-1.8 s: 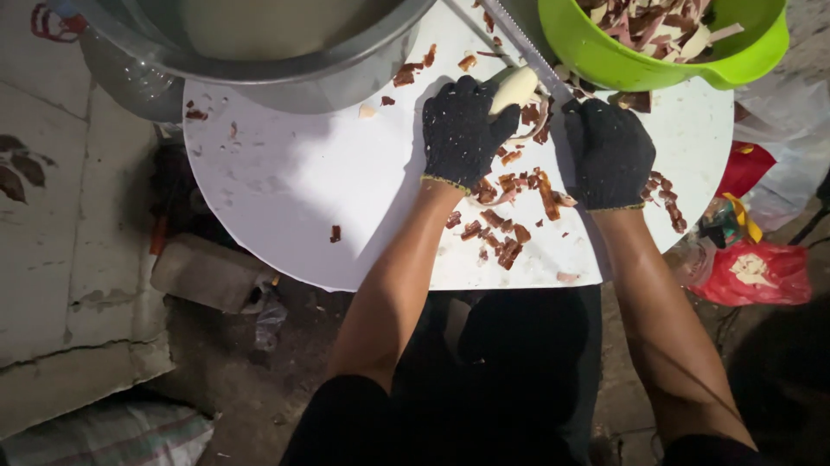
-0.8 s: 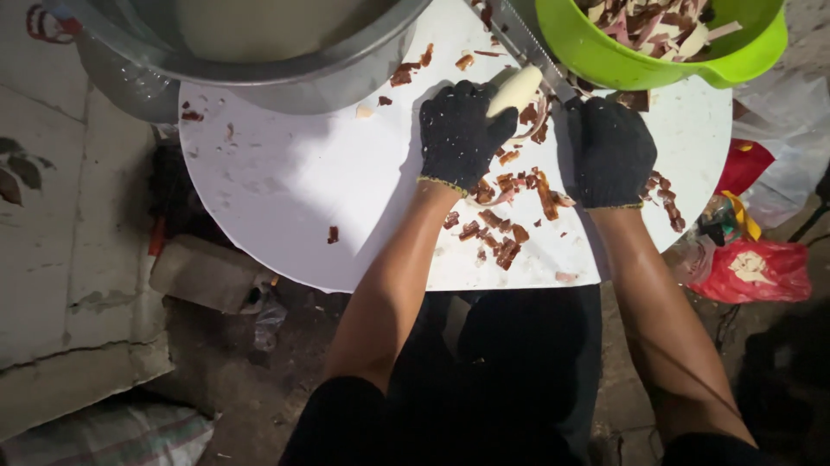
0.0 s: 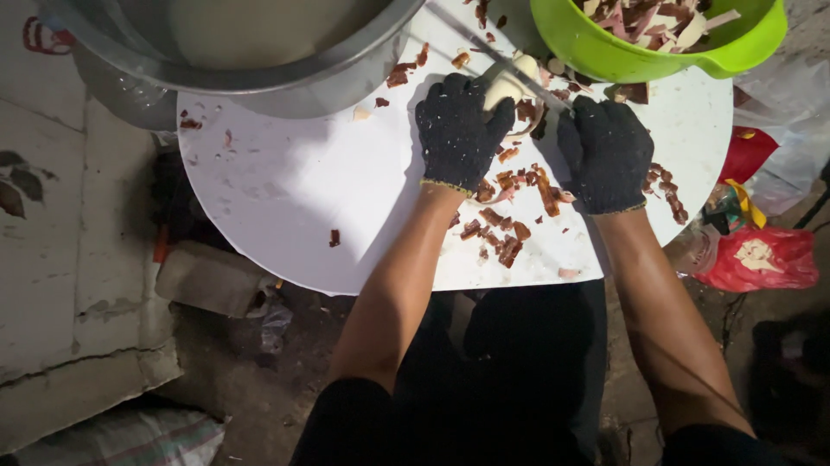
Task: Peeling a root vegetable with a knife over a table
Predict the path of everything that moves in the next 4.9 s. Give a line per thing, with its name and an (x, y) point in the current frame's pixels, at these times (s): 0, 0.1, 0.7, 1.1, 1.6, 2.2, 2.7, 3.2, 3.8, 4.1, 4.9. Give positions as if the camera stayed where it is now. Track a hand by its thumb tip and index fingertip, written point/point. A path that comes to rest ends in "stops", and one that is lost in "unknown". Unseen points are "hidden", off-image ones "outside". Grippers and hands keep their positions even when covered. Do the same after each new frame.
peeled white cassava root: (510, 84) (511, 84) (508, 96) (514, 96) (521, 90) (488, 64) (502, 69) (500, 91) (505, 93) (511, 98) (507, 92)
long serrated knife: (508, 67) (504, 76) (523, 69) (537, 54) (546, 50) (545, 52) (545, 56) (495, 84) (492, 85) (515, 55) (499, 70)
left hand: (503, 99)/(492, 81) (499, 101)/(494, 80) (517, 116)/(494, 94) (507, 128)/(498, 90) (526, 106)/(509, 86) (472, 72)/(491, 43) (502, 89)/(473, 86) (516, 96)/(484, 95) (511, 106)/(480, 100) (529, 113)/(490, 97) (518, 112)/(491, 93)
right hand: (564, 118)/(576, 116) (560, 118)/(567, 119) (569, 119)/(572, 127) (580, 108)/(589, 117) (590, 108)/(600, 125) (590, 104)/(597, 120) (589, 103)/(596, 121) (556, 122)/(563, 133) (551, 122)/(561, 139) (559, 106)/(575, 121) (546, 113)/(564, 123)

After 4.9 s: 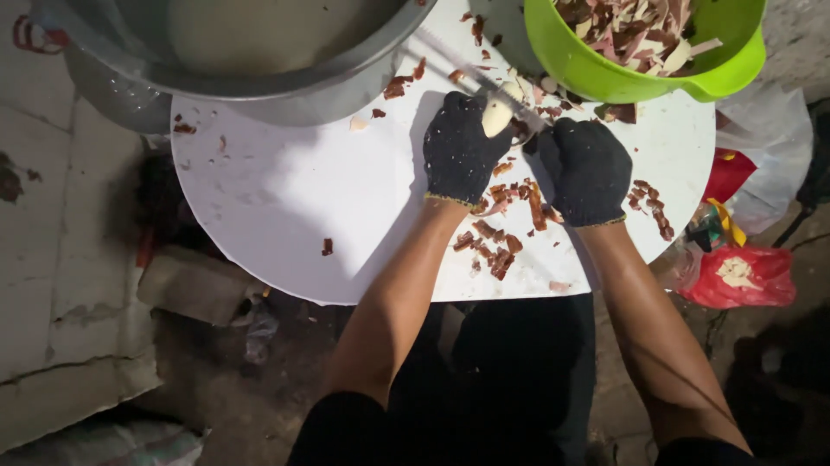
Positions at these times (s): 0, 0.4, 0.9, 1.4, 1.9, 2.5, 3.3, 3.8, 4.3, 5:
long serrated knife: (493, 88) (483, 95) (518, 100) (495, 97) (527, 88) (496, 97) (528, 70) stops
right hand: (538, 130)/(555, 140) (539, 137)/(552, 151) (548, 129)/(554, 142) (545, 135)/(550, 152) (559, 127)/(563, 149) (543, 132)/(541, 150) (556, 115)/(565, 136) (569, 119)/(576, 130) stops

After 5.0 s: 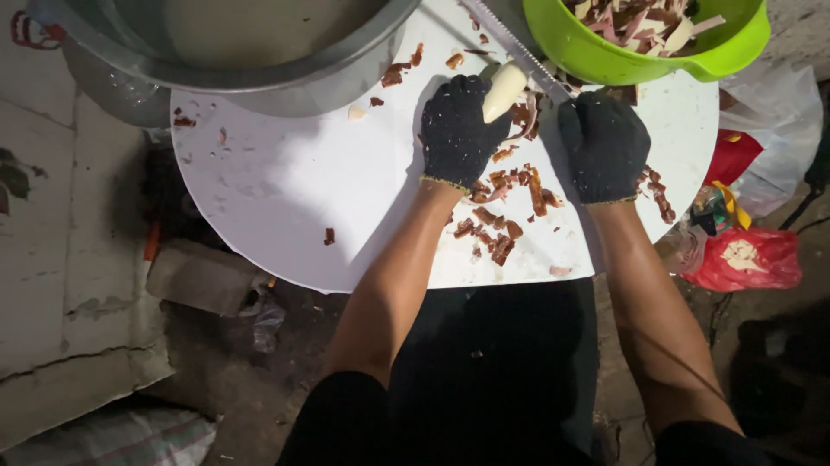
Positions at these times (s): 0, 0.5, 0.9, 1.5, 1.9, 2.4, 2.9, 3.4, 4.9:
long serrated knife: (521, 54) (517, 54) (508, 68) (499, 70) (503, 69) (502, 69) (513, 47) stops
left hand: (506, 111)/(487, 92) (505, 112)/(484, 87) (502, 113)/(484, 90) (514, 109)/(482, 79) (519, 106)/(487, 84) (520, 99)/(488, 87) (508, 113)/(492, 86) (506, 109)/(490, 91) (514, 101)/(489, 77)
right hand: (568, 103)/(576, 120) (565, 103)/(574, 126) (557, 109)/(568, 132) (551, 110)/(564, 134) (546, 112)/(568, 134) (542, 113)/(563, 130) (556, 104)/(572, 122) (564, 100)/(577, 116) (561, 99)/(578, 120)

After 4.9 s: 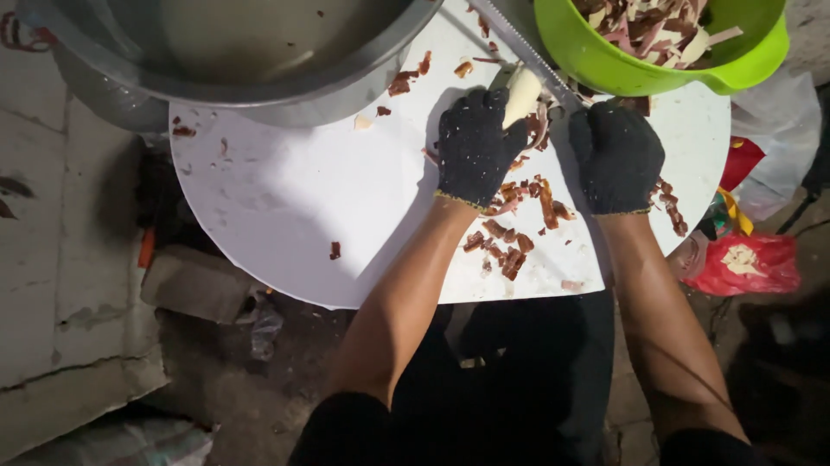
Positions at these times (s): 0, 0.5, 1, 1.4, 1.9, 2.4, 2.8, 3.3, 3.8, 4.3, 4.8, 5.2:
long serrated knife: (532, 61) (538, 54) (536, 57) (542, 58) (537, 68) (542, 61) (541, 65) (546, 62) (543, 65) (549, 64) (538, 54) (514, 75)
left hand: (526, 114)/(502, 89) (525, 114)/(501, 92) (517, 107)/(497, 87) (525, 116)/(495, 99) (519, 119)/(500, 108) (522, 121)/(508, 106) (526, 128)/(506, 113) (527, 129)/(512, 111) (521, 133)/(510, 119) (519, 131)/(518, 119) (524, 128)/(522, 108) (528, 126)/(513, 84)
right hand: (575, 112)/(592, 132) (583, 112)/(597, 130) (580, 111)/(594, 129) (582, 112)/(599, 128) (584, 115)/(591, 134) (583, 110)/(594, 135) (583, 115)/(591, 131) (589, 102)/(587, 128) (585, 110)/(592, 128) (592, 110)/(598, 126) (583, 108)/(597, 126) (562, 124)/(585, 135)

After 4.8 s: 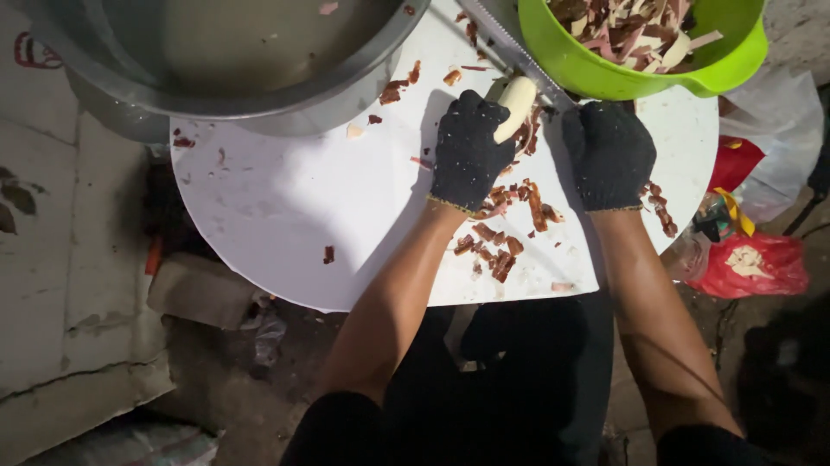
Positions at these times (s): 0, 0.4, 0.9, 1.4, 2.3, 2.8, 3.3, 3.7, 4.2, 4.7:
peeled white cassava root: (514, 107) (510, 104) (509, 107) (514, 106) (511, 108) (512, 108) (499, 116) (504, 117) (510, 113) (511, 106)
long serrated knife: (523, 61) (500, 81) (502, 81) (508, 80) (522, 63) (501, 68) (503, 66) (499, 70) (488, 93) (503, 104)
left hand: (510, 133)/(507, 114) (514, 130)/(498, 90) (508, 132)/(495, 97) (518, 129)/(498, 93) (515, 134)/(491, 105) (517, 139)/(497, 105) (509, 130)/(483, 94) (514, 132)/(484, 103) (529, 126)/(490, 102) (518, 121)/(486, 99)
right hand: (567, 113)/(583, 129) (546, 128)/(571, 138) (547, 125)/(565, 142) (556, 124)/(571, 136) (567, 113)/(578, 126) (552, 120)/(571, 139) (555, 128)/(570, 142) (565, 119)/(570, 129) (551, 134)/(564, 116) (558, 150)/(572, 136)

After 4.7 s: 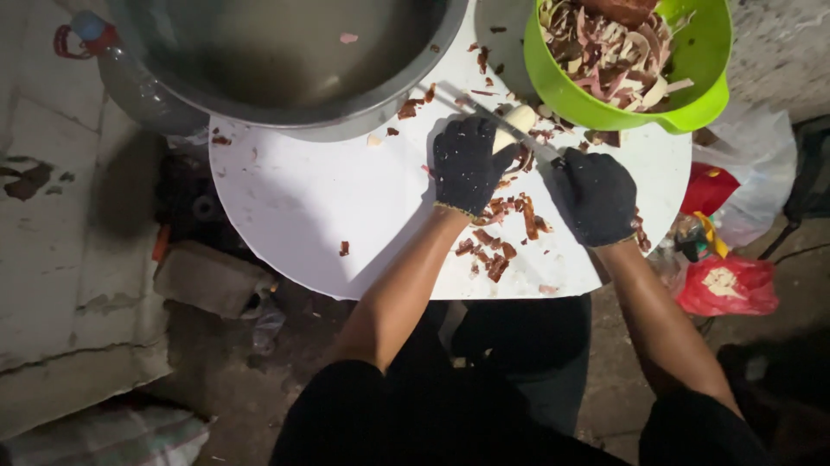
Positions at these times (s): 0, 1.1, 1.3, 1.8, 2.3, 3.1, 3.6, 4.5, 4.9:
long serrated knife: (506, 127) (531, 98) (526, 92) (506, 113) (516, 106) (508, 112) (517, 101) (511, 112) (505, 112)
left hand: (518, 142)/(492, 122) (524, 142)/(493, 128) (519, 138)/(489, 124) (522, 135)/(490, 121) (518, 151)/(493, 126) (520, 151)/(505, 124) (517, 151)/(498, 131) (520, 151)/(516, 129) (510, 151)/(517, 130)
right hand: (550, 169)/(563, 158) (571, 147)/(584, 152) (568, 146)/(582, 154) (556, 159)/(565, 163) (561, 152)/(575, 156) (552, 161)/(562, 162) (555, 149)/(569, 158) (555, 153)/(569, 158) (551, 156)/(563, 156)

